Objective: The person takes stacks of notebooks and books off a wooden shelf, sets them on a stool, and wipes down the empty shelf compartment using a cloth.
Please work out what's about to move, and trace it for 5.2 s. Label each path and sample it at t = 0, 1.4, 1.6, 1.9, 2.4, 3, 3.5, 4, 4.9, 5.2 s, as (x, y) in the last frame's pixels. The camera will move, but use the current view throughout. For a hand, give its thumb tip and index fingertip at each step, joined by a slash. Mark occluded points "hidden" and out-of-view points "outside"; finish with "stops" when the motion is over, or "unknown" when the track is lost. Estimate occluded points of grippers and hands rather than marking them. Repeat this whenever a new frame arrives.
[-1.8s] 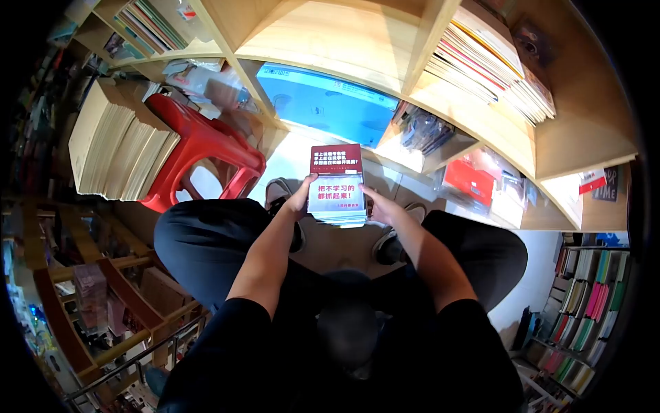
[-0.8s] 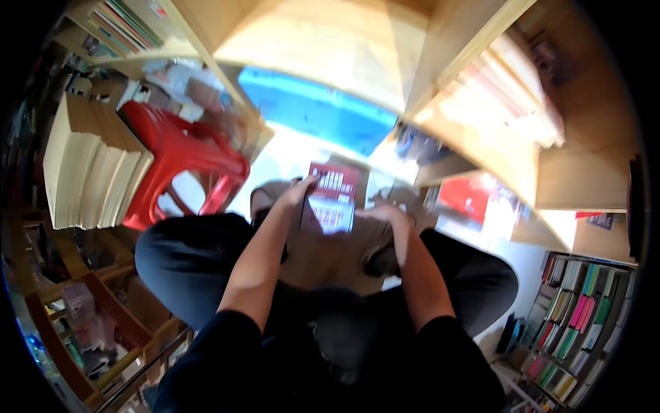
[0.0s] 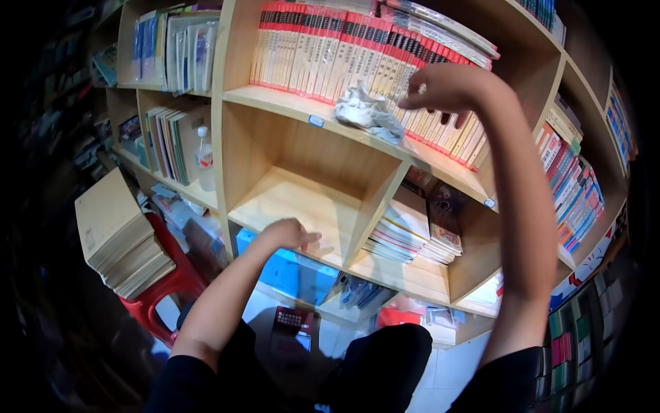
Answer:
crumpled white cloth: (367, 114) (245, 194) (248, 193) (265, 175) (281, 162) (285, 168) (252, 193) (271, 189) (305, 183) (277, 207)
left hand: (321, 238)/(300, 249) (240, 126)/(216, 127) (240, 125)/(217, 128) (236, 125)/(216, 127) (236, 124)/(215, 126) (234, 126)/(215, 126) (235, 127)/(215, 126) (238, 125)/(219, 122) (239, 127)/(219, 129) (239, 127)/(220, 128)
right hand: (404, 106)/(420, 102) (241, 212)/(242, 195) (242, 210)/(245, 202) (263, 183)/(266, 179) (282, 163)/(285, 160) (281, 167)/(285, 162) (247, 204)/(250, 193) (266, 196)/(265, 188) (294, 190)/(302, 180) (270, 219)/(275, 205)

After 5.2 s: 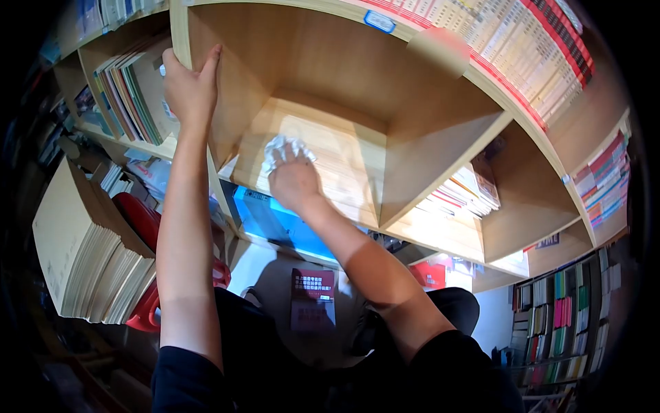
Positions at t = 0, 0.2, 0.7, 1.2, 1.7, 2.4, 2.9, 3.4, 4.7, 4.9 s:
crumpled white cloth: (286, 154) (288, 163) (328, 112) (349, 116) (346, 159) (384, 202) (355, 178) (365, 163) (366, 167) (372, 174)
left hand: (221, 47)/(190, 55) (220, 46)/(188, 57) (219, 46)/(192, 53) (218, 46)/(193, 51) (218, 46)/(190, 52) (298, 75)/(300, 69) (354, 200)/(355, 171) (362, 176)/(369, 159) (375, 194)/(374, 195) (378, 201)/(379, 194)
right hand: (277, 171)/(281, 150) (281, 183)/(282, 162) (317, 116)/(322, 108) (336, 121)/(341, 114) (333, 172)/(341, 152) (466, 211)/(487, 182) (559, 193)/(580, 185) (562, 185)/(576, 181) stops

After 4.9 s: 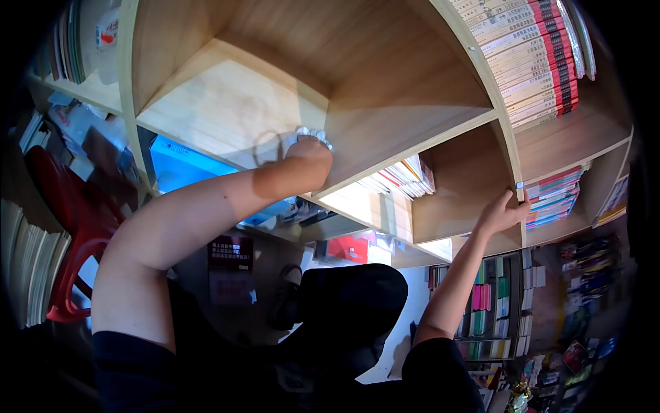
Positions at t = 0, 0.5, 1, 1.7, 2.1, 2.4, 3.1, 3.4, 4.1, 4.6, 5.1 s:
crumpled white cloth: (311, 137) (317, 150) (323, 134) (330, 97) (349, 85) (344, 102) (357, 138) (364, 109) (358, 62) (374, 62) (400, 103)
left hand: (314, 167)/(315, 159) (323, 174)/(321, 162) (324, 156)/(326, 136) (343, 79)/(346, 83) (357, 77)/(358, 79) (362, 108)/(353, 107) (385, 166)/(358, 138) (395, 119)/(367, 109) (366, 53)/(369, 68) (384, 50)/(385, 63) (425, 128)/(396, 102)

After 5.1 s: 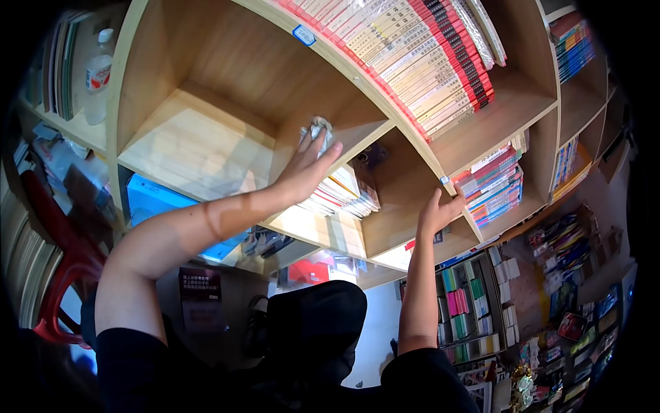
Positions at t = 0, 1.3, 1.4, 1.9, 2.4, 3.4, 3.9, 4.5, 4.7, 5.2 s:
crumpled white cloth: (318, 132) hidden hidden hidden (360, 112) (126, 135) (157, 103) (165, 123) (153, 123) (158, 118)
left hand: (338, 148)/(321, 132) (332, 77)/(335, 68) (332, 72)/(335, 63) (349, 79)/(353, 68) (363, 123)/(362, 124) (132, 160)/(136, 137) (165, 127)/(163, 114) (156, 37)/(129, 23) (154, 15)/(135, 21) (155, 14)/(130, 24)
right hand: (440, 190)/(456, 186) (439, 183)/(456, 187) (439, 181)/(456, 185) (439, 182)/(456, 186) (441, 184)/(456, 186) (298, 237)/(307, 218) (276, 256)/(278, 239) (165, 137)/(183, 112) (152, 142)/(167, 113) (154, 125)/(166, 113)

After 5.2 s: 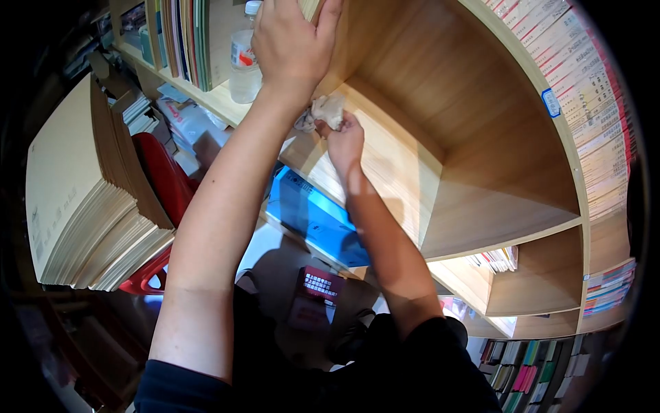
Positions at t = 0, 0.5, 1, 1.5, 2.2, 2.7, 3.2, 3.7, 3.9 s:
crumpled white cloth: (323, 113) (305, 119) (302, 124) (301, 128) (300, 128) (324, 103) (354, 77) (357, 69) (343, 79)
left hand: outside outside outside stops
right hand: (317, 120)/(333, 110) (298, 132)/(309, 114) (300, 150)/(302, 122) (301, 146)/(303, 126) (297, 151)/(306, 131) (322, 113)/(328, 105) (350, 79)/(355, 70) (356, 69)/(361, 66) (342, 77)/(349, 74)

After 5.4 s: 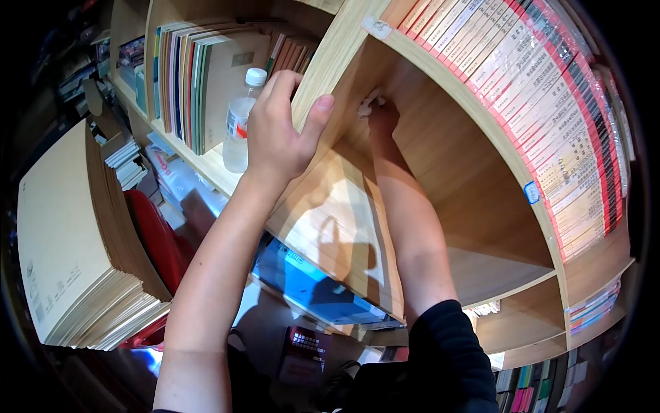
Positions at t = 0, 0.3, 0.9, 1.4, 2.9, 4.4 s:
crumpled white cloth: (370, 102) (352, 114) (354, 100) (391, 77) (399, 63) (462, 127)
left hand: (330, 99)/(307, 94) (327, 98)/(306, 90) (314, 99)/(305, 89) (318, 99)/(304, 90) (316, 96)/(305, 91) (326, 98)/(306, 90)
right hand: (373, 99)/(375, 98) (355, 116)/(362, 108) (353, 106)/(361, 90) (403, 57)/(403, 55) (404, 72)/(399, 63) (437, 132)/(455, 117)

